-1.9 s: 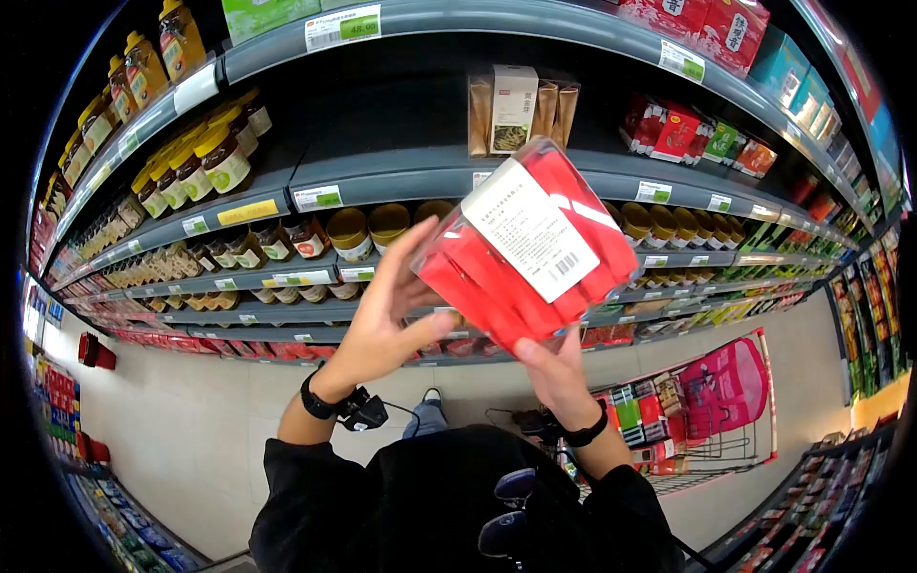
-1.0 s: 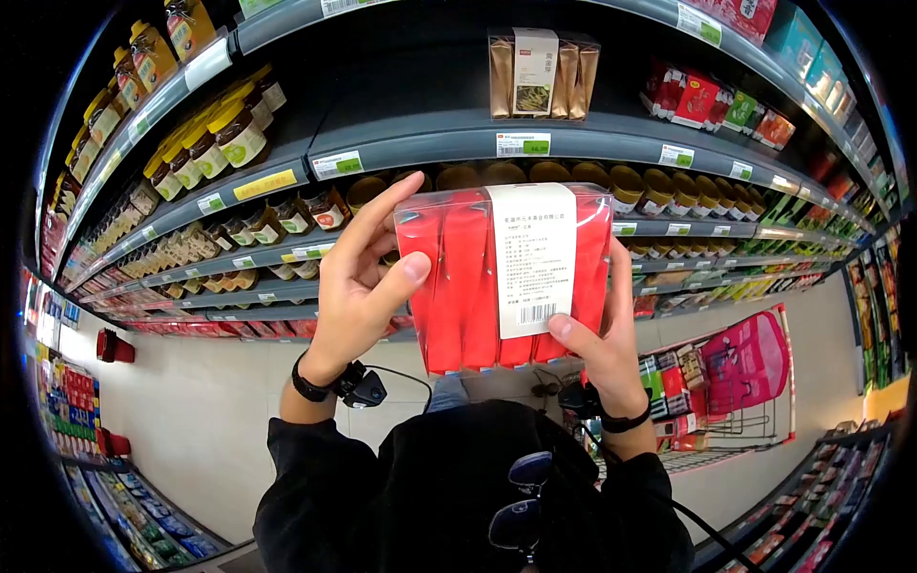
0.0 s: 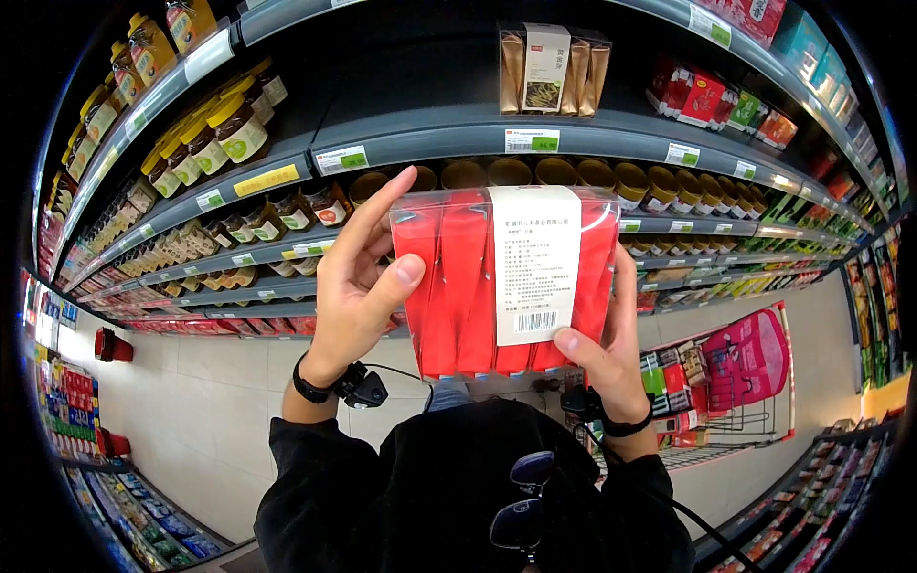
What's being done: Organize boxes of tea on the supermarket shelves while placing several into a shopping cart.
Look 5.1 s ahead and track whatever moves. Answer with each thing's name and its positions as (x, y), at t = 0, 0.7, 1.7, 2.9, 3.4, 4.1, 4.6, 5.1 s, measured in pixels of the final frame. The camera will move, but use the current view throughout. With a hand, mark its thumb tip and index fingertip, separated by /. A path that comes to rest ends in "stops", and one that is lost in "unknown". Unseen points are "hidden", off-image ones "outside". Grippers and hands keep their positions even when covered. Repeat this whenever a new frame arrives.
clear box of red tea packets with white label: (506, 279) (503, 282) (536, 249) (537, 293) (478, 254) (373, 133) (341, 65) (336, 93)
left hand: (421, 260)/(402, 172) (416, 264)/(397, 182) (452, 290)/(423, 182) (451, 355)/(445, 247) (385, 315)/(364, 203) (288, 188)/(295, 153) (285, 119)/(279, 97) (291, 137)/(256, 111)
right hand: (555, 329)/(600, 231) (554, 335)/(599, 234) (548, 313)/(621, 289) (530, 345)/(615, 208) (497, 310)/(537, 214) (391, 135)/(422, 112) (343, 78)/(362, 38) (353, 125)/(375, 71)

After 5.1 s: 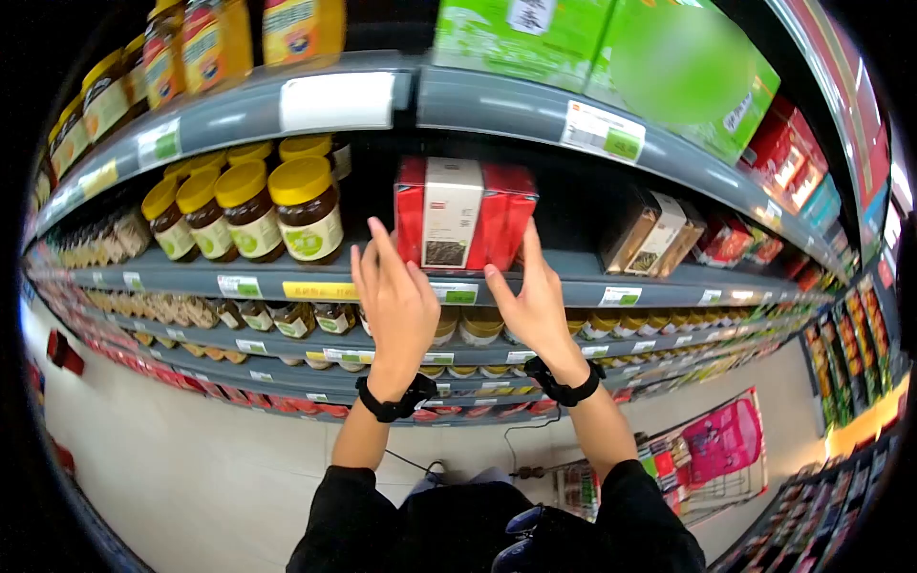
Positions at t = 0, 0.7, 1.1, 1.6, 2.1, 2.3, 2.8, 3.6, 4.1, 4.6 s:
clear box of red tea packets with white label: (463, 215) (459, 216) (459, 216) (459, 216) (459, 216) (459, 216) (459, 216) (459, 216) (459, 216) (484, 204)
clear box of red tea packets with white label: (612, 480) (612, 480) (612, 480) (619, 476) (707, 454) (714, 449) (648, 473) (606, 369) (604, 253) (588, 250)
left hand: (409, 262)/(375, 216) (535, 367)/(548, 353) (624, 448)/(628, 445) (651, 451)/(650, 446) (689, 461)/(685, 439) (702, 468)/(700, 428) (607, 492)/(618, 444) (548, 425)/(536, 381) (566, 307)/(553, 266) (468, 246)/(443, 171)
right hand: (492, 269)/(528, 213) (616, 414)/(623, 391) (642, 495)/(646, 497) (637, 478)/(640, 481) (726, 471)/(721, 465) (728, 477)/(731, 461) (626, 516)/(654, 479) (604, 426)/(642, 387) (622, 309)/(655, 270) (625, 309)/(650, 271)

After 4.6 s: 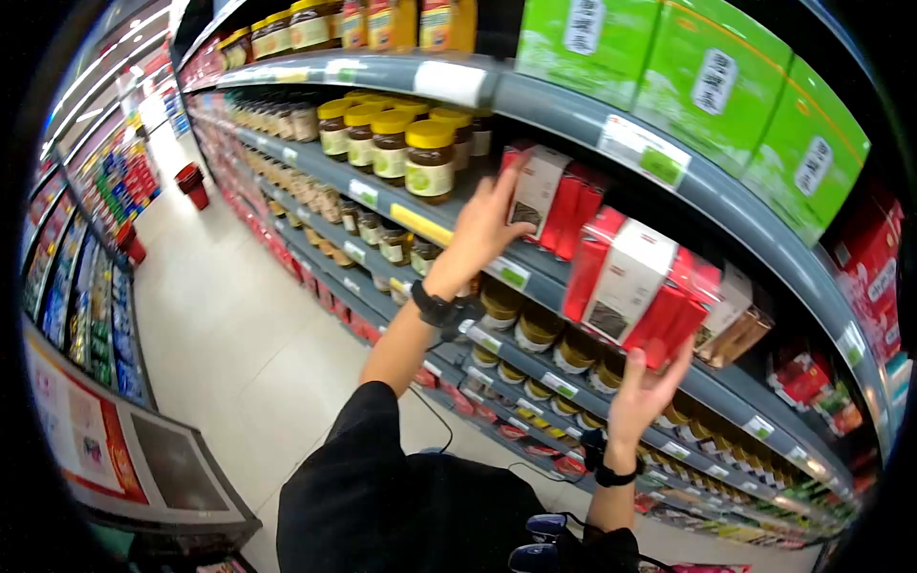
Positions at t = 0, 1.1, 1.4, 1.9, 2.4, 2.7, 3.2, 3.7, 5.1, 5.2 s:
clear box of red tea packets with white label: (553, 201) (563, 153) stops
clear box of red tea packets with white label: (639, 286) (547, 208) (547, 204) (538, 196) stops
clear box of red tea packets with white label: outside outside outside outside outside outside outside outside (618, 400) (625, 377)
left hand: (529, 230)/(522, 158) (482, 208)/(504, 176) (483, 212)/(506, 180) (468, 271)/(485, 241) (573, 495)/(580, 496) (608, 520)/(611, 516) (644, 553)/(647, 551) outside (575, 389)/(585, 351) (572, 371)/(584, 324)
right hand: (639, 349)/(686, 329) (547, 249)/(600, 225) (538, 230)/(602, 198) (565, 421)/(598, 397) outside outside outside outside (618, 455)/(676, 425) (625, 429)/(681, 399)

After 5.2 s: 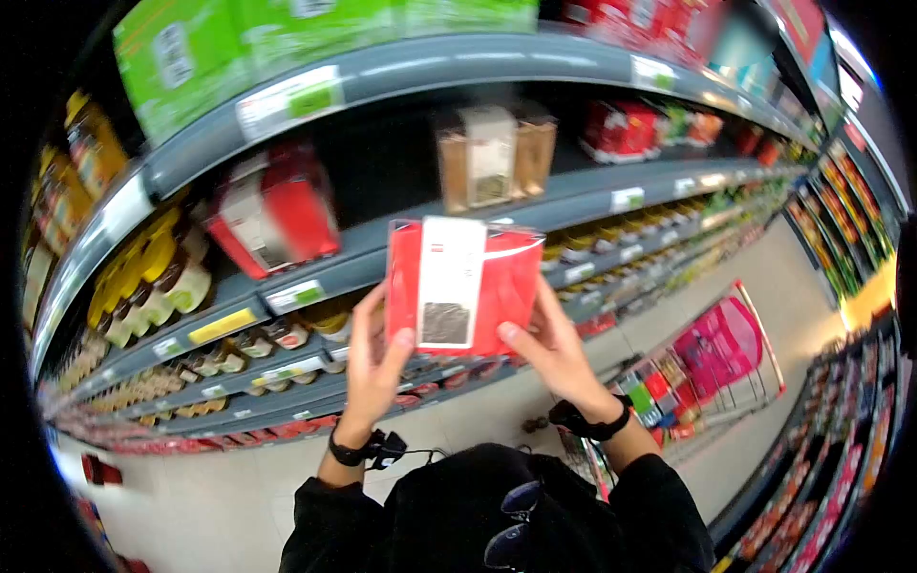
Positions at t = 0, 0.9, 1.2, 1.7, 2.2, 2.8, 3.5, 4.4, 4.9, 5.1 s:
clear box of red tea packets with white label: (463, 286) (388, 185) (378, 186) (371, 181) (371, 180) (368, 191) stops
clear box of gold tea packets with white label: (669, 368) (669, 368) (669, 368) (669, 368) (669, 368) (669, 368) (669, 368) (671, 363) (719, 363) (749, 360)
left hand: (410, 331)/(385, 283) (341, 243)/(314, 225) (341, 242)/(317, 237) (344, 232)/(322, 231) (344, 233)/(323, 231) (359, 293)/(348, 276) (546, 403)/(547, 398) (579, 396)/(571, 393) (664, 361)/(660, 356) (726, 357)/(721, 336)
right hand: (503, 329)/(528, 258) (409, 217)/(444, 165) (410, 216)/(442, 176) (412, 204)/(441, 175) (416, 205)/(436, 183) (481, 281)/(492, 262) (669, 441)/(675, 438) (686, 367)/(697, 383) (735, 385)/(740, 385) (770, 386)/(778, 369)

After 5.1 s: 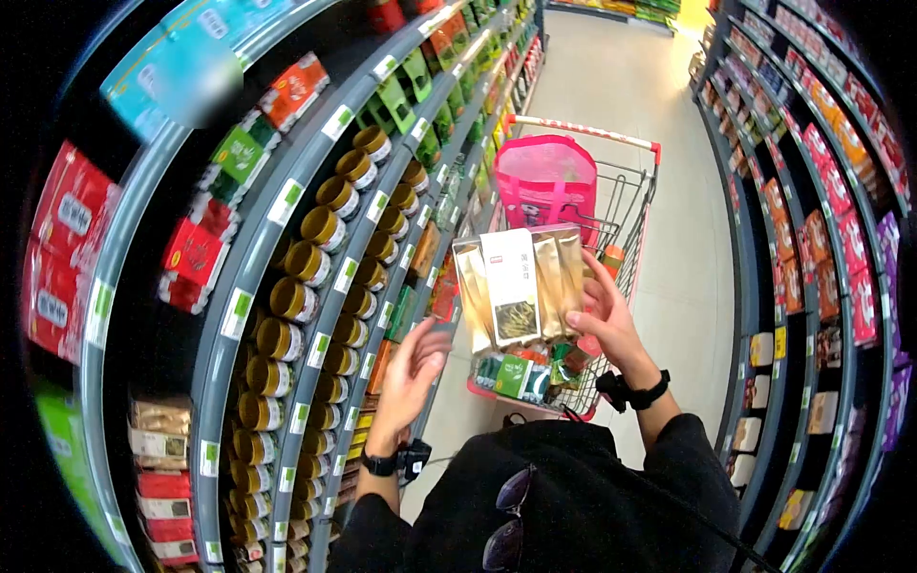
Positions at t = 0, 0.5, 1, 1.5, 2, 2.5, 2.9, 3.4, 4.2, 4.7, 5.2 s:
clear box of gold tea packets with white label: (520, 286) (409, 402) (295, 503) (173, 420) (147, 368) (156, 362) (160, 366) (166, 359) stops
long red-and-white tea pack with red sleeve: (514, 321) (514, 321) (514, 321) (514, 321) (514, 321) (514, 321) (514, 321) (514, 321) (514, 321) (514, 321) (544, 216)
left hand: (444, 357)/(434, 320) (389, 453)/(329, 392) (307, 543)/(248, 512) (230, 534)/(197, 526) (146, 451)/(118, 448) (150, 449)/(125, 444) (140, 421)/(116, 411) (152, 408)/(128, 396) (397, 449)/(398, 443) (453, 321)/(451, 318) (465, 287)/(459, 290)
right hand: (566, 315)/(582, 250) (478, 412)/(471, 338) (354, 511)/(324, 457) (198, 439)/(180, 396) (158, 383)/(138, 328) (164, 358)/(149, 317) (172, 356)/(156, 318) (209, 357)/(182, 329) (576, 261)/(575, 251) (578, 208)/(584, 215) (562, 201)/(573, 212)

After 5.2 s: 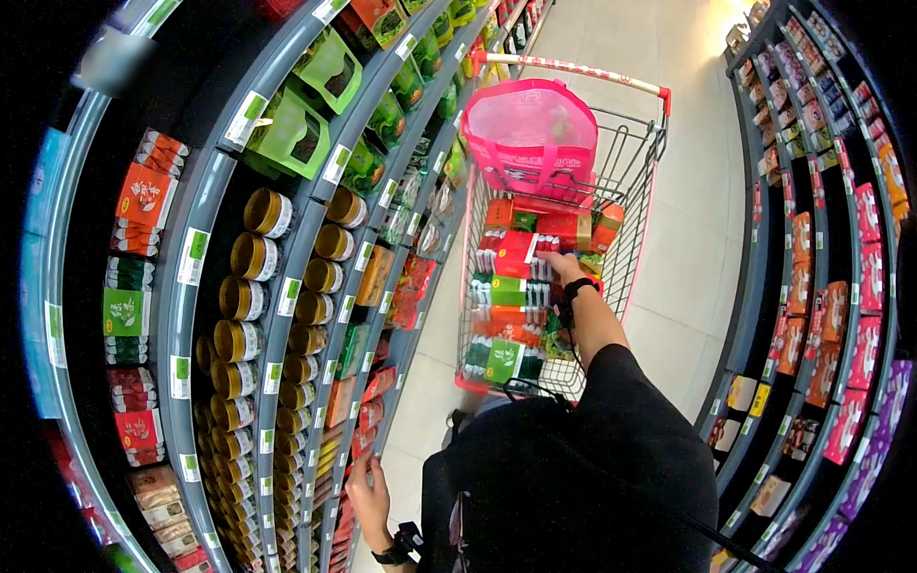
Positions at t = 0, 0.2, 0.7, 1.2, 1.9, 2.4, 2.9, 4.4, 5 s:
long red-and-white tea pack with red sleeve: (516, 255) (529, 250) (497, 352) (413, 458) (390, 478) (409, 477) (393, 494) (397, 466) (376, 495)
left hand: (374, 462)/(370, 456) (373, 450)/(370, 440) (392, 436)/(345, 354) (351, 504)/(281, 487) (356, 523)/(277, 512) (319, 512)/(260, 484) outside/(285, 540) (318, 543)/(287, 478) outside/(284, 486)
right hand: (538, 253)/(552, 261) (546, 254)/(548, 254) (579, 399)/(592, 288) (498, 443)/(488, 406) (463, 464)/(437, 438) (505, 452)/(506, 448) (494, 418)/(478, 366) (454, 419)/(410, 388) (454, 540)/(402, 408)

